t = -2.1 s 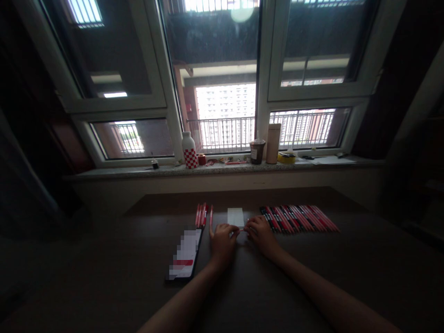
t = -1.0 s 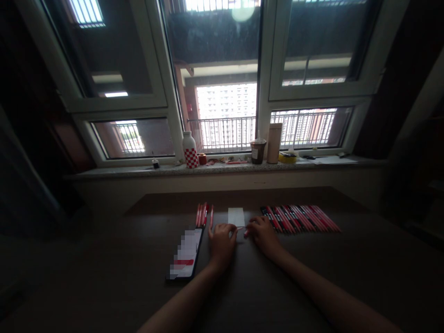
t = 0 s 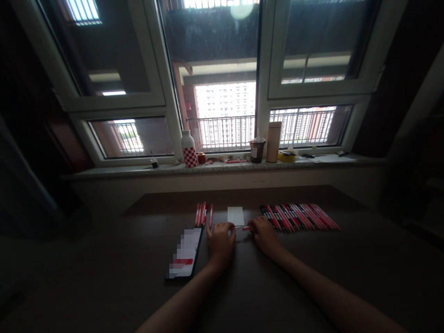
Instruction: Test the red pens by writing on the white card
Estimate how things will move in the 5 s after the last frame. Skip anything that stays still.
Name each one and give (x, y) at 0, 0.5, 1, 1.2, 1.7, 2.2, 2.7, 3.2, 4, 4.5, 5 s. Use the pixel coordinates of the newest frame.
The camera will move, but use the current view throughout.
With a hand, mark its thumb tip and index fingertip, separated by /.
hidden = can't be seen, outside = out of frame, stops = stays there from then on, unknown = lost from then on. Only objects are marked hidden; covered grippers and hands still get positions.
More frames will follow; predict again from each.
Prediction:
right hand: (256, 228)/(248, 228) (255, 228)/(247, 227) (251, 228)/(244, 228) (250, 228)/(244, 227) (248, 226)/(244, 225) (252, 219)/(251, 218) (248, 223)/(247, 224) (251, 220)/(250, 219) (251, 226)/(246, 225) (251, 228)/(246, 228) (249, 229)/(244, 230)

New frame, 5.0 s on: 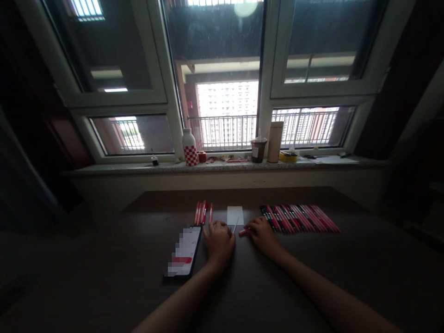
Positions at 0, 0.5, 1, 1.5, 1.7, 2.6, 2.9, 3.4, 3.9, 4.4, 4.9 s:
right hand: (248, 229)/(243, 229) (248, 229)/(243, 228) (249, 225)/(243, 219) (246, 228)/(241, 226) stops

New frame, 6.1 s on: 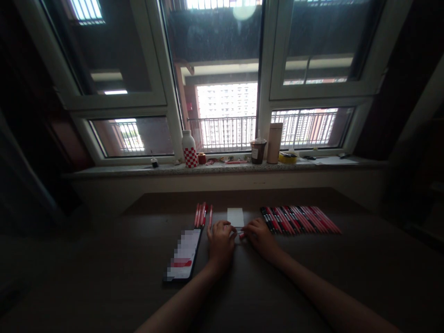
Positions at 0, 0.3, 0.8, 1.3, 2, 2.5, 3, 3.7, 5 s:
left hand: (234, 233)/(236, 232) (235, 234)/(237, 233) (233, 232)/(235, 231) (231, 231)/(232, 225) (223, 232)/(225, 227) (223, 233)/(227, 225) (223, 232)/(228, 225) (224, 232)/(231, 226) (233, 231)/(238, 230)

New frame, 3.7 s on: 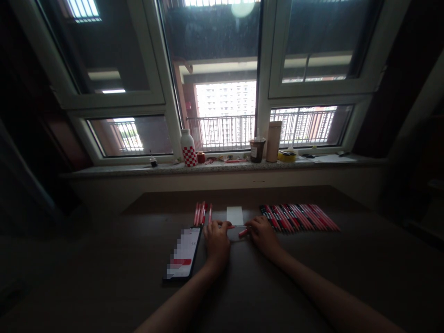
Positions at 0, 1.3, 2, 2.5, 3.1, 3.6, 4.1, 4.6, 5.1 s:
red pen barrel: (243, 233) (243, 233) (243, 233) (243, 233) (243, 233) (243, 233) (246, 227) (248, 221) (248, 223)
left hand: (223, 231)/(231, 225) (232, 229)/(237, 228) (237, 231)/(240, 231) (237, 233)/(241, 230) (234, 230)/(239, 229) (231, 229)/(233, 226) stops
right hand: (249, 227)/(245, 227) (248, 226)/(244, 226) (247, 227)/(243, 228) (246, 228)/(241, 227) (249, 227)/(243, 216) (244, 232)/(240, 231) (246, 227)/(243, 227) (249, 222)/(246, 222) (249, 223)/(245, 223)

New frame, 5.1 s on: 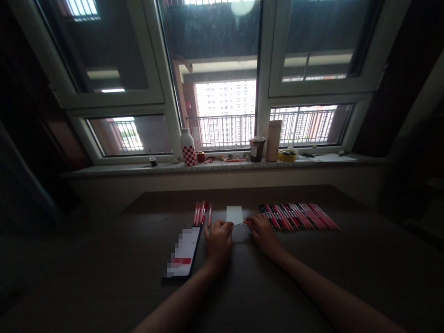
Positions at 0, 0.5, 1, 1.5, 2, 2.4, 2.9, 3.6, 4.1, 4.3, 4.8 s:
red pen barrel: (248, 222) (245, 224) (241, 227) stops
right hand: (248, 222)/(245, 222) (246, 225)/(242, 224) (244, 228)/(240, 227) stops

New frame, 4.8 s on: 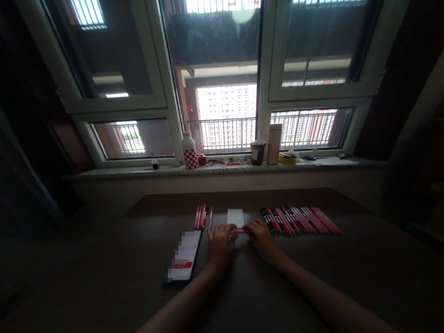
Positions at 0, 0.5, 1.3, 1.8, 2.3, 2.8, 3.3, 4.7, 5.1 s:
red pen barrel: (241, 231) (241, 231) (241, 232) (241, 232) (241, 234) (241, 233) (241, 235) (244, 227) (249, 227)
left hand: (235, 233)/(237, 228) (235, 233)/(239, 233) (239, 233)/(240, 235) (239, 232)/(241, 234) (240, 234)/(241, 236) (239, 233)/(240, 236) (235, 234)/(239, 238) (234, 230)/(234, 232) (233, 229)/(234, 231)
right hand: (246, 231)/(241, 231) (246, 231)/(241, 232) (246, 231)/(241, 232) (246, 231)/(242, 231) (247, 232)/(241, 233) (244, 231)/(242, 230) (243, 234)/(241, 235) (246, 225)/(248, 225) (259, 212)/(257, 220)

